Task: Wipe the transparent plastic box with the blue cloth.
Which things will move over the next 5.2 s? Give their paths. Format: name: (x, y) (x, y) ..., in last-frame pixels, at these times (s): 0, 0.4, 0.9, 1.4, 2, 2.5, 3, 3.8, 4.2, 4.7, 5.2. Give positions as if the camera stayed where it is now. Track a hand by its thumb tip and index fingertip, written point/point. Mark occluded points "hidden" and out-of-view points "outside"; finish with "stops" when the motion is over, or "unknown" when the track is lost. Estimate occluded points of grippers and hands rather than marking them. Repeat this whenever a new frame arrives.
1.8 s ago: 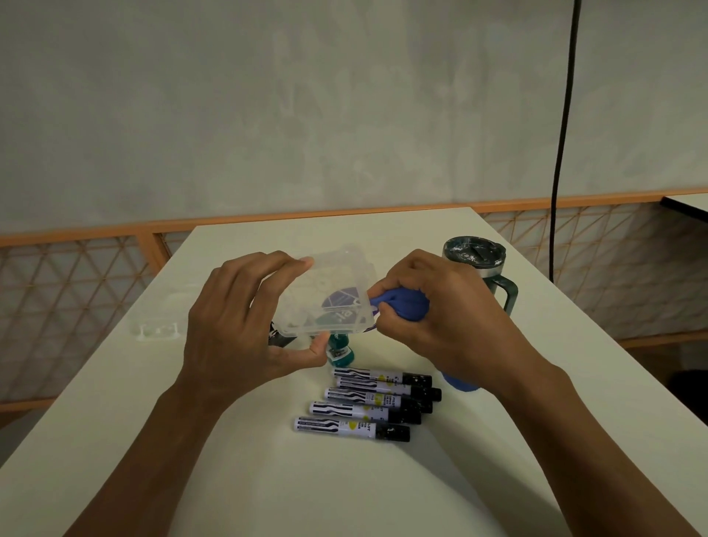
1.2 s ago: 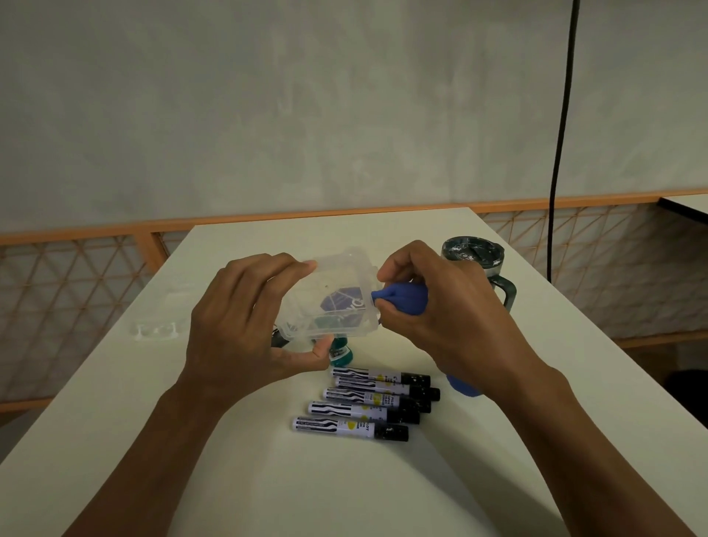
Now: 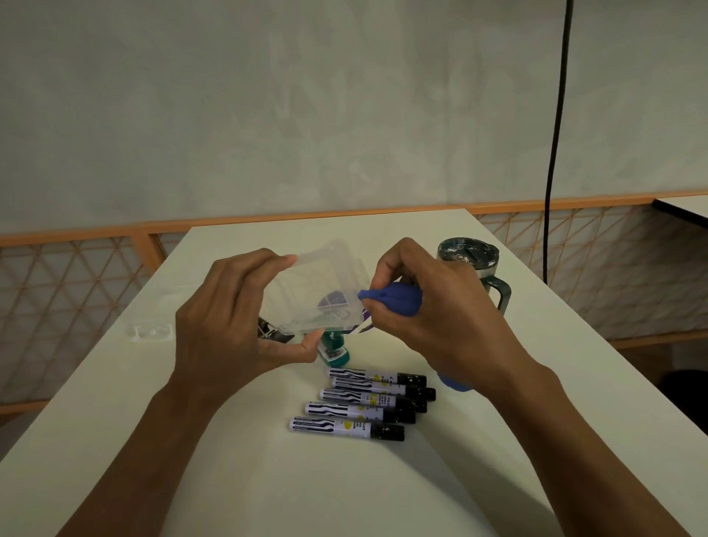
transparent plastic box: (314, 289) (301, 277) (306, 281) (321, 293) (303, 279) (317, 293) (321, 303) (326, 308) (309, 285) (317, 292) (307, 284)
blue cloth: (402, 301) (410, 300) (409, 292) (396, 304) (406, 299) (401, 310) (394, 305) (389, 312) (375, 318) (383, 316) (384, 315)
left hand: (315, 313)/(270, 257) (310, 310)/(254, 250) (311, 311)/(259, 253) (319, 315)/(286, 256) (306, 306)/(258, 248) (321, 311)/(288, 267) (315, 307)/(297, 272) (316, 312)/(303, 279) (300, 291)/(281, 258) (313, 303)/(286, 263) (298, 291)/(276, 258)
right hand: (367, 302)/(383, 283) (374, 302)/(388, 278) (374, 283)/(377, 261) (377, 307)/(370, 292) (380, 298)/(378, 285) (363, 283)/(369, 264) (355, 290)/(362, 272) (349, 303)/(351, 285) (341, 306)/(342, 288) (345, 289)/(356, 274) (349, 311)/(349, 285)

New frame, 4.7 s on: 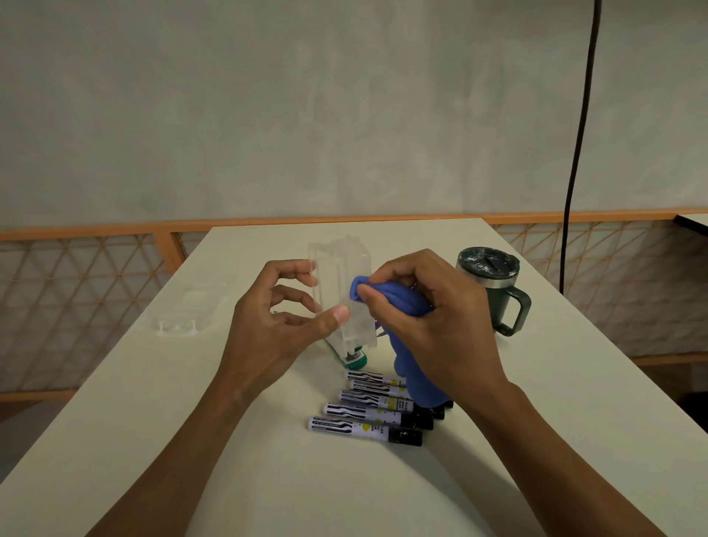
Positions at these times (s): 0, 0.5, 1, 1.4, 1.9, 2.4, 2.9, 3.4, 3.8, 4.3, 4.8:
transparent plastic box: (342, 295) (332, 287) (332, 288) (351, 299) (346, 293) (333, 284) (312, 269) stops
blue cloth: (407, 321) (407, 320) (403, 319) (415, 315) (418, 330) (421, 340) (411, 338) (389, 326) (390, 327) (384, 328) (400, 333)
left hand: (339, 306)/(312, 265) (325, 293)/(302, 260) (326, 294)/(302, 260) (351, 316)/(321, 269) (339, 305)/(316, 268) (321, 287)/(308, 269) (292, 263)/(297, 267) (303, 270)/(297, 272) (301, 269)/(289, 268) (309, 272)/(282, 266) (306, 265)/(289, 272)
right hand: (371, 293)/(382, 278) (373, 315)/(374, 290) (369, 318)/(370, 297) (376, 291)/(394, 282) (378, 296)/(391, 290) (376, 312)/(379, 298) (374, 308)/(375, 286) (359, 311)/(359, 286) (360, 306)/(364, 283) (365, 305)/(365, 282) (374, 296)/(376, 280)

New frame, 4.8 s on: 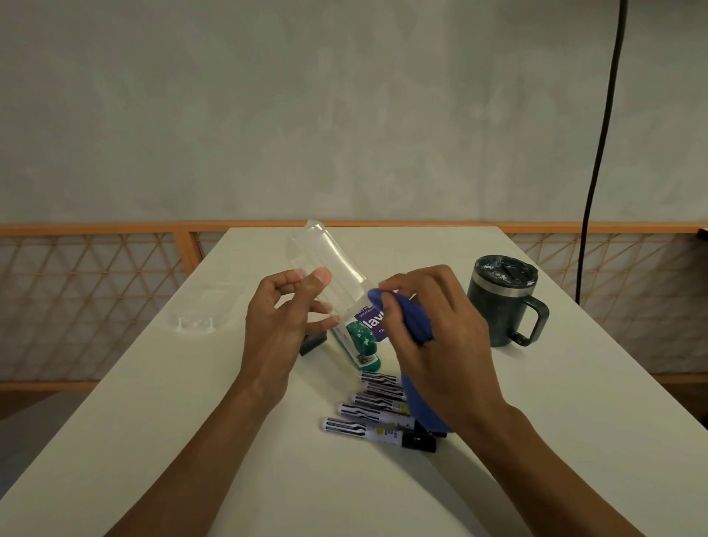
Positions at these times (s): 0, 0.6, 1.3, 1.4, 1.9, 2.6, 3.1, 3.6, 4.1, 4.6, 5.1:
transparent plastic box: (331, 271) (359, 266) (356, 292) (355, 291) (361, 301) (363, 300) (350, 291) (358, 296) (358, 294) (344, 285) (349, 287)
blue cloth: (417, 337) (431, 333) (434, 339) (439, 338) (431, 318) (438, 311) (427, 328) (433, 320) (428, 319) (420, 329) (455, 375)
left hand: (326, 266)/(307, 273) (329, 269)/(304, 252) (352, 322)/(318, 258) (350, 326)/(314, 261) (364, 334)/(325, 270) (365, 330)/(325, 269) (355, 318)/(308, 262) (364, 327)/(319, 264) (364, 322)/(322, 263) (343, 309)/(303, 257) (345, 307)/(313, 252)
right hand: (392, 300)/(394, 284) (384, 308)/(413, 285) (389, 295)/(410, 264) (414, 286)/(430, 265) (405, 293)/(419, 278) (404, 292)/(428, 290) (397, 299)/(399, 279) (400, 292)/(415, 275) (400, 292)/(408, 275) (400, 301)/(393, 293) (414, 293)/(403, 294)

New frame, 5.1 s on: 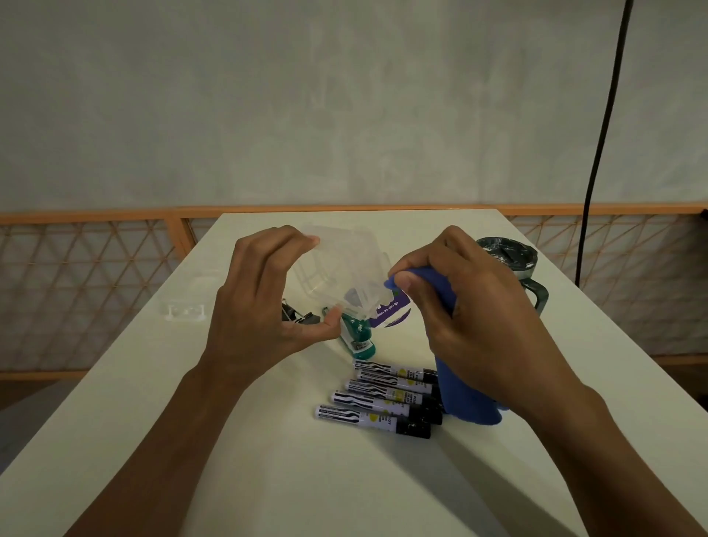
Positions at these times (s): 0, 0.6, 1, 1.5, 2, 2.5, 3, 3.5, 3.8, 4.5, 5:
transparent plastic box: (340, 271) (338, 272) (338, 268) (337, 270) (322, 256) (337, 256) (332, 260) (334, 258) (332, 257) (317, 240) (331, 264)
blue cloth: (450, 361) (434, 389) (436, 348) (412, 359) (416, 336) (405, 331) (383, 352) (411, 326) (396, 355) (401, 375) (404, 354)
left hand: (336, 293)/(301, 235) (338, 297)/(297, 241) (339, 298)/(291, 237) (341, 300)/(298, 242) (332, 295)/(281, 234) (345, 298)/(301, 238) (346, 305)/(294, 241) (345, 297)/(283, 238) (346, 296)/(284, 240) (333, 285)/(271, 230) (333, 292)/(285, 233)
right hand: (408, 277)/(396, 278) (387, 288)/(378, 293) (411, 253)/(407, 245) (397, 272)/(393, 263) (412, 256)/(412, 242) (407, 255)/(405, 232) (381, 275)/(375, 251) (393, 267)/(402, 249) (384, 275)/(391, 264) (376, 289)/(369, 284) (388, 281)/(377, 263)

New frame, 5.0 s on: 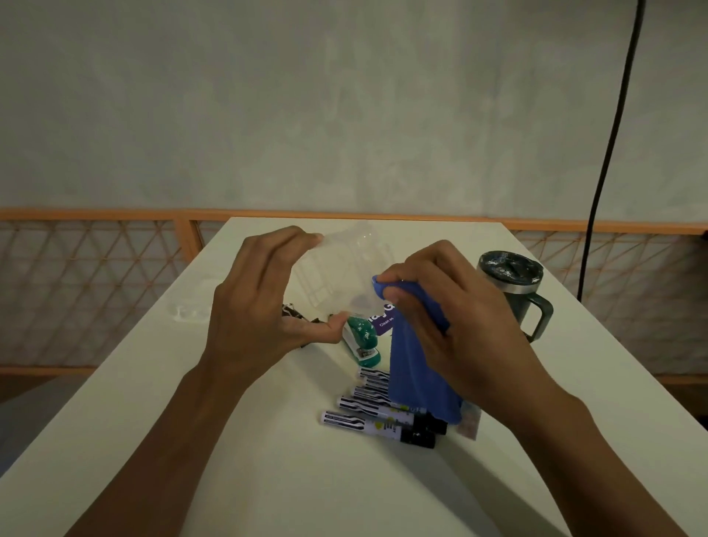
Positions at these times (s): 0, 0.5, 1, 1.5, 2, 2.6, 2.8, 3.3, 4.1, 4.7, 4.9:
transparent plastic box: (343, 271) (361, 293) (354, 272) (367, 285) (355, 279) (362, 284) (361, 282) (351, 271) (332, 255) (323, 245) (327, 245)
blue cloth: (414, 363) (449, 395) (419, 340) (410, 354) (403, 360) (420, 349) (410, 348) (402, 363) (405, 370) (406, 386) (403, 383)
left hand: (344, 299)/(299, 239) (351, 319)/(326, 256) (363, 316)/(323, 251) (367, 293)/(338, 261) (341, 275)/(326, 258) (338, 274)/(341, 266) (336, 273)/(340, 263) (333, 263)/(325, 255) (324, 256)/(310, 249) (298, 253)/(285, 250) (303, 254)/(289, 254)
right hand: (400, 290)/(390, 273) (416, 308)/(394, 314) (416, 274)/(409, 250) (406, 285)/(405, 254) (397, 297)/(376, 276) (433, 275)/(397, 255) (418, 276)/(388, 257) (406, 306)/(368, 293) (383, 289)/(385, 267) (375, 304)/(378, 285) (378, 300)/(383, 282)

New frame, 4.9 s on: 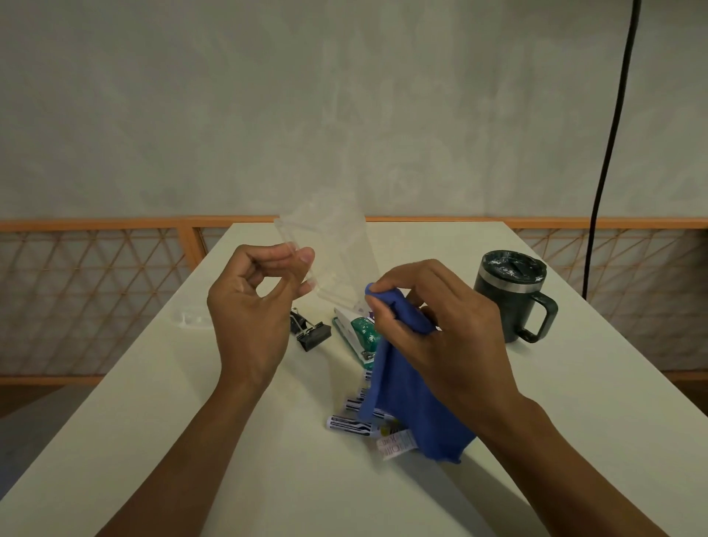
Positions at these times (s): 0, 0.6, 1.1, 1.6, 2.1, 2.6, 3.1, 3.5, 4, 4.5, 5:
transparent plastic box: (330, 249) (328, 250) (344, 257) (337, 257) (354, 265) (334, 262) (335, 260) (321, 248) (345, 261) (355, 260) (351, 266)
blue cloth: (408, 385) (408, 388) (413, 376) (415, 386) (414, 362) (418, 384) (402, 375) (410, 384) (406, 369) (419, 362) (415, 361)
left hand: (305, 259)/(291, 258) (300, 255)/(286, 255) (310, 258)/(294, 257) (304, 256)/(290, 256) (318, 263)/(303, 259) (303, 254)/(291, 255) (315, 269)/(306, 269) (305, 267)/(299, 263) (329, 280)/(324, 278) (352, 284)/(317, 238) (386, 309)/(313, 228)
right hand: (381, 302)/(386, 284) (382, 306)/(377, 286) (392, 291)/(404, 266) (392, 296)/(388, 287) (404, 269)/(436, 265) (381, 304)/(407, 294) (393, 290)/(392, 278) (391, 298)/(386, 281) (395, 292)/(396, 276) (415, 277)/(416, 262) (413, 281)/(410, 262)

